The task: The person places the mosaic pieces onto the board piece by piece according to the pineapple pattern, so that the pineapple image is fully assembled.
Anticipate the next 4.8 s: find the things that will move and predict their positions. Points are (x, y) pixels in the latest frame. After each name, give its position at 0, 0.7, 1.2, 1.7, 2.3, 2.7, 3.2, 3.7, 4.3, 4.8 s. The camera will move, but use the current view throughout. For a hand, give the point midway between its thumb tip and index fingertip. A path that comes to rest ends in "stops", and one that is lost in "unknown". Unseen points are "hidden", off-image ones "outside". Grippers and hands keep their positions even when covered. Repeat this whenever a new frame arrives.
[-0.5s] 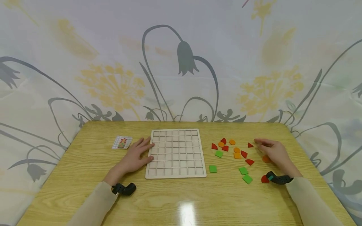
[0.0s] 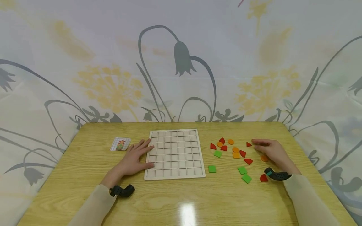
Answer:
red triangle mosaic piece: (248, 144) (248, 144) (249, 144) (250, 142) (227, 132) (195, 136) (175, 139) stops
right hand: (253, 143) (251, 143) (246, 142) (249, 141) (227, 131) (197, 136) (177, 139) stops

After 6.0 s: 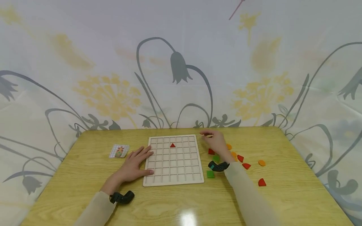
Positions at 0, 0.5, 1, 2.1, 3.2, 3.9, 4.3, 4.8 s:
orange square mosaic piece: (234, 160) (234, 160) (234, 160) (236, 157) (235, 150) (216, 146) (198, 149) (177, 149)
right hand: (203, 135) (228, 141) (234, 157) (234, 157) (233, 147) (216, 146) (200, 149) (179, 150)

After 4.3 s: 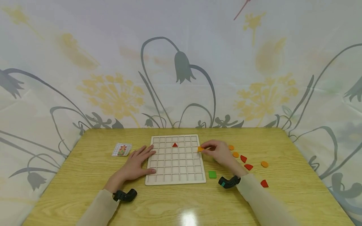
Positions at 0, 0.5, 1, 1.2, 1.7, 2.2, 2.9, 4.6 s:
orange square mosaic piece: (201, 149) (180, 149) (175, 150) stops
right hand: (202, 149) (181, 149) (177, 150) (177, 150) (177, 151) (178, 150) (215, 140) (225, 141)

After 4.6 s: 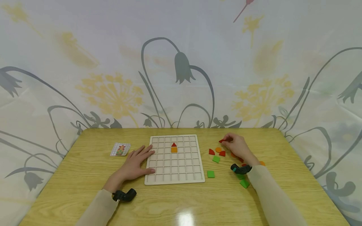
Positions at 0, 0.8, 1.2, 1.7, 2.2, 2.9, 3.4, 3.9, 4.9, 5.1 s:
red quarter-circle mosaic piece: (221, 141) (204, 140) (192, 143) (180, 148) (181, 150) (180, 150) (181, 147) (182, 147) (180, 149) (180, 150)
right hand: (223, 141) (206, 140) (191, 144) (181, 149) stops

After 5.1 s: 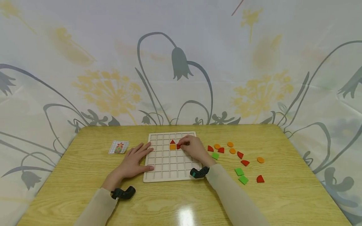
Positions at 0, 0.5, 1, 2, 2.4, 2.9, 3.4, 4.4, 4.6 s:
red quarter-circle mosaic piece: (210, 149) (210, 149) (210, 148) (210, 146) (210, 141) (201, 136) (182, 140) (168, 145) (168, 146)
right hand: (181, 145) (197, 140) (211, 146) (209, 146) (210, 141) (200, 137) (182, 140) (168, 147) (167, 148)

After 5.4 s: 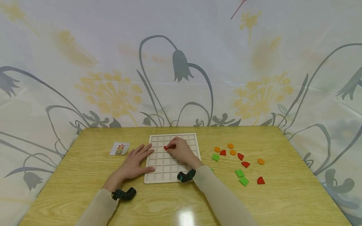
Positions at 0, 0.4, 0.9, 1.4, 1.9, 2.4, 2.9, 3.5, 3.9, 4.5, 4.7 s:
orange round mosaic piece: (231, 146) (231, 146) (231, 146) (231, 146) (231, 145) (231, 143) (206, 145) (176, 153) stops
right hand: (168, 149) (171, 146) (192, 138) (220, 141) (230, 145) (229, 143) (206, 144) (177, 152) (176, 154) stops

